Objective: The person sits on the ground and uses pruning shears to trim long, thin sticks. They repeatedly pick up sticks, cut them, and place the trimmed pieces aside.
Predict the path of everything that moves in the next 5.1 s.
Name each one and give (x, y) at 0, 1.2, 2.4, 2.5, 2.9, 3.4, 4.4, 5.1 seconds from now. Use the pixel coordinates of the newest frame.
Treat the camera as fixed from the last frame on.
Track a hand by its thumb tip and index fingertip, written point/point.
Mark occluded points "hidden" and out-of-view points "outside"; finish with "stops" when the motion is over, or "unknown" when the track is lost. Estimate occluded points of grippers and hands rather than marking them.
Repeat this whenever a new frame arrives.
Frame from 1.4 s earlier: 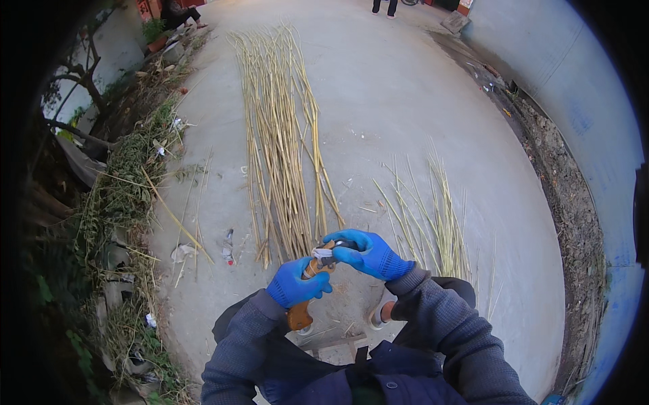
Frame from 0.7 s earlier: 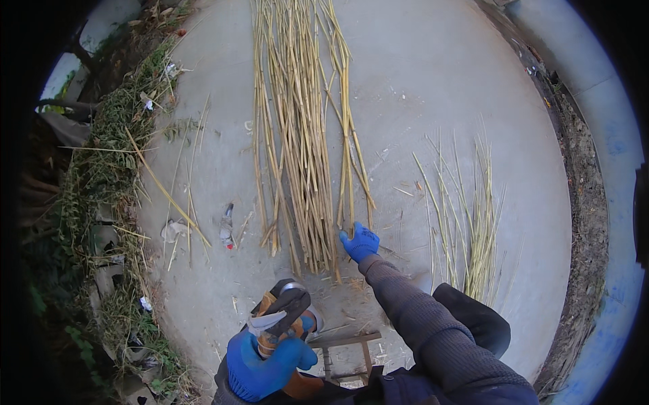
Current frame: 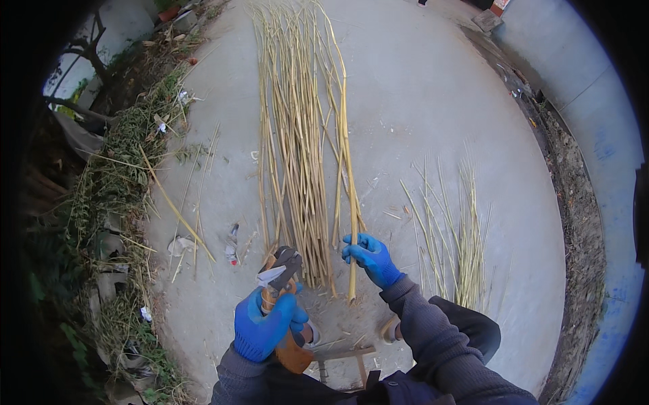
wooden-handled cutting tool: (277, 300) outside outside outside outside (343, 379) (464, 307) (442, 278)
long thin yellow stick: (346, 152) (407, 232) (343, 244) (335, 260) (351, 274) (385, 276) (515, 280) (489, 295)
left hand: (287, 296)/(292, 286) outside/(360, 404) outside outside outside (369, 378)/(362, 371) (482, 300)/(470, 294) (461, 271)/(450, 265)
right hand: (353, 249)/(347, 242) (406, 324)/(398, 311) (330, 339)/(320, 329) (333, 354)/(321, 343) (384, 315)/(344, 303) (412, 300)/(391, 289) outside/(467, 402) outside

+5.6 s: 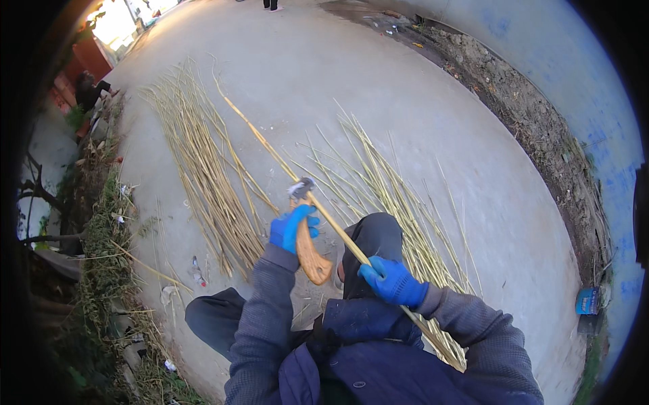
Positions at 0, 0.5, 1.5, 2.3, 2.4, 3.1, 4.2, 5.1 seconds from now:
wooden-handled cutting tool: (302, 221) (300, 218) (322, 219) (301, 205) (311, 209) (252, 194) (113, 208) (191, 244)
long thin yellow stick: (316, 206) (318, 196) (332, 196) (319, 188) (323, 189) (289, 198) (331, 204) (416, 226)
left hand: (305, 209)/(309, 209) (304, 203)/(309, 201) (328, 206)/(330, 206) (301, 189)/(304, 189) (314, 195)/(317, 195) (251, 179)/(256, 178) (106, 193)/(110, 190) (189, 229)/(194, 226)
right hand: (367, 273)/(372, 276) (406, 307)/(398, 297) (416, 286)/(407, 284) (431, 320)/(429, 306) (426, 310)/(423, 295) (429, 327)/(425, 314) (467, 326)/(468, 324) (498, 328)/(502, 326)

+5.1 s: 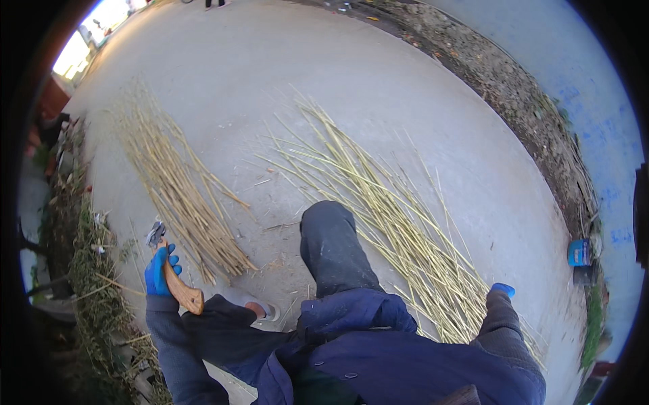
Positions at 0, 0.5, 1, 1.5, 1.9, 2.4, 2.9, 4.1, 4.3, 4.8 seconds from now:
wooden-handled cutting tool: (165, 263) (169, 259) (162, 282) (164, 280) (163, 280) (165, 281) (170, 279) (245, 344) (249, 349) (247, 351)
long thin yellow stick: hidden (170, 164) (170, 164) (168, 172) (165, 176) (160, 177) (170, 169) (150, 215) (150, 227) (154, 237)
left hand: (160, 249)/(165, 243) (165, 248)/(172, 243) (164, 280)/(171, 276) (166, 277)/(173, 276) (165, 277)/(173, 275) (168, 279)/(176, 278) (171, 277)/(178, 276) (252, 341)/(257, 334) (256, 345)/(259, 338) (255, 350)/(256, 341)
right hand: (493, 292)/(496, 289) (333, 167)/(339, 161) (255, 213)/(259, 203) (259, 218)/(262, 214) (259, 231)/(266, 225) (238, 223)/(245, 215) (244, 227)/(247, 217) (187, 225)/(190, 240) (180, 241)/(183, 252) (172, 265)/(176, 269)

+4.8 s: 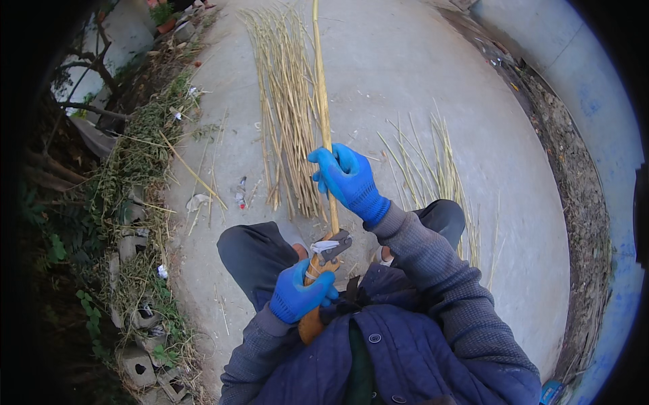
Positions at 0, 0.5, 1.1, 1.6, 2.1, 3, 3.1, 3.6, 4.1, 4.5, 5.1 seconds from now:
wooden-handled cutting tool: (317, 273) (323, 280) (319, 229) (355, 187) (329, 133) (339, 139) (364, 157) (294, 124) (404, 201) (341, 128) (345, 142)
long thin yellow stick: (324, 122) (341, 138) (352, 133) (368, 65) (553, 98) (553, 117) (598, 122) (421, 144) (506, 129) (501, 146) (585, 133)
left hand: (330, 276)/(331, 270) (336, 288)/(335, 279) (331, 236)/(329, 226) (362, 181)/(368, 186) (331, 117)/(337, 122) (342, 124)/(346, 125) (370, 146)/(372, 148) (299, 111)/(300, 113) (414, 191)/(415, 198) (349, 112)/(349, 113) (352, 129)/(352, 131)
right hand: (321, 155)/(314, 161) (340, 194)/(325, 191) (366, 66)/(338, 80) (377, 202)/(374, 189) (446, 322)/(448, 312) (452, 320)/(452, 303) (444, 285)/(443, 266) (465, 344)/(469, 337) (434, 239)/(435, 233) (457, 340)/(460, 332) (454, 290)/(456, 288)

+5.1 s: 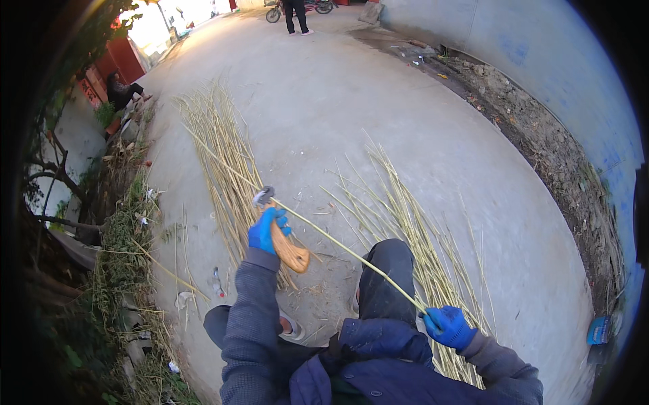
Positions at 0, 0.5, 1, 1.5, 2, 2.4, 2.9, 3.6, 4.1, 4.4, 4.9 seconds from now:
wooden-handled cutting tool: (272, 223) (180, 212) (230, 245) (238, 253) (229, 270) (228, 268) (228, 263) (237, 264) (242, 279) (258, 330) (276, 352)
long thin yellow stick: (314, 227) (397, 226) hidden hidden hidden hidden hidden hidden hidden hidden hidden
long thin yellow stick: (267, 200) (267, 200) (267, 200) (267, 200) (267, 200) (264, 198) (250, 212) (326, 134) (304, 107) (274, 174) (256, 197)
left hand: (272, 210)/(276, 208) (177, 199)/(181, 196) (227, 232)/(236, 230) (240, 245)/(248, 246) (232, 270)/(240, 269) (231, 269)/(238, 266) (231, 258)/(238, 257) (236, 252)/(242, 253) (245, 270)/(249, 269) (267, 334)/(268, 326) (286, 358)/(286, 350)
right hand: (426, 319)/(427, 317) (495, 340)/(497, 339) (490, 319)/(491, 317) (400, 229)/(404, 226) (314, 257)/(319, 246) (297, 248)/(298, 250) (309, 274)/(312, 282) (475, 301)/(471, 303) (391, 292)/(386, 283) (286, 270)/(283, 269) (241, 275)/(242, 270)

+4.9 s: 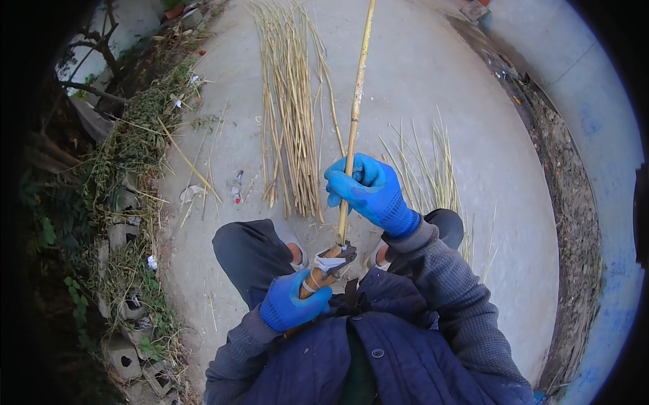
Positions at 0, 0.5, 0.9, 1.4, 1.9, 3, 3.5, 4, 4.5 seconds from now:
wooden-handled cutting tool: (315, 280) (311, 278) (317, 275) (320, 272) (341, 250) (383, 182) (333, 126) (327, 137) (346, 159)
long thin yellow stick: (355, 111) (352, 117) (378, 118) (395, 116) (415, 141) (377, 83) (371, 138) (360, 152) (372, 162)
left hand: (327, 292)/(325, 281) (323, 287)/(322, 280) (326, 286)/(316, 276) (330, 282)/(320, 269) (350, 265)/(341, 249) (396, 170)/(396, 175) (341, 109)/(342, 110) (332, 120)/(334, 120) (353, 145)/(354, 148)
right hand: (333, 178)/(331, 174) (328, 223)/(328, 213) (398, 83)/(358, 76) (436, 36)/(392, 35) (464, 76)/(430, 78) (406, 203)/(408, 190) (443, 305)/(446, 284) (414, 273)/(419, 267) (423, 246)/(417, 234)

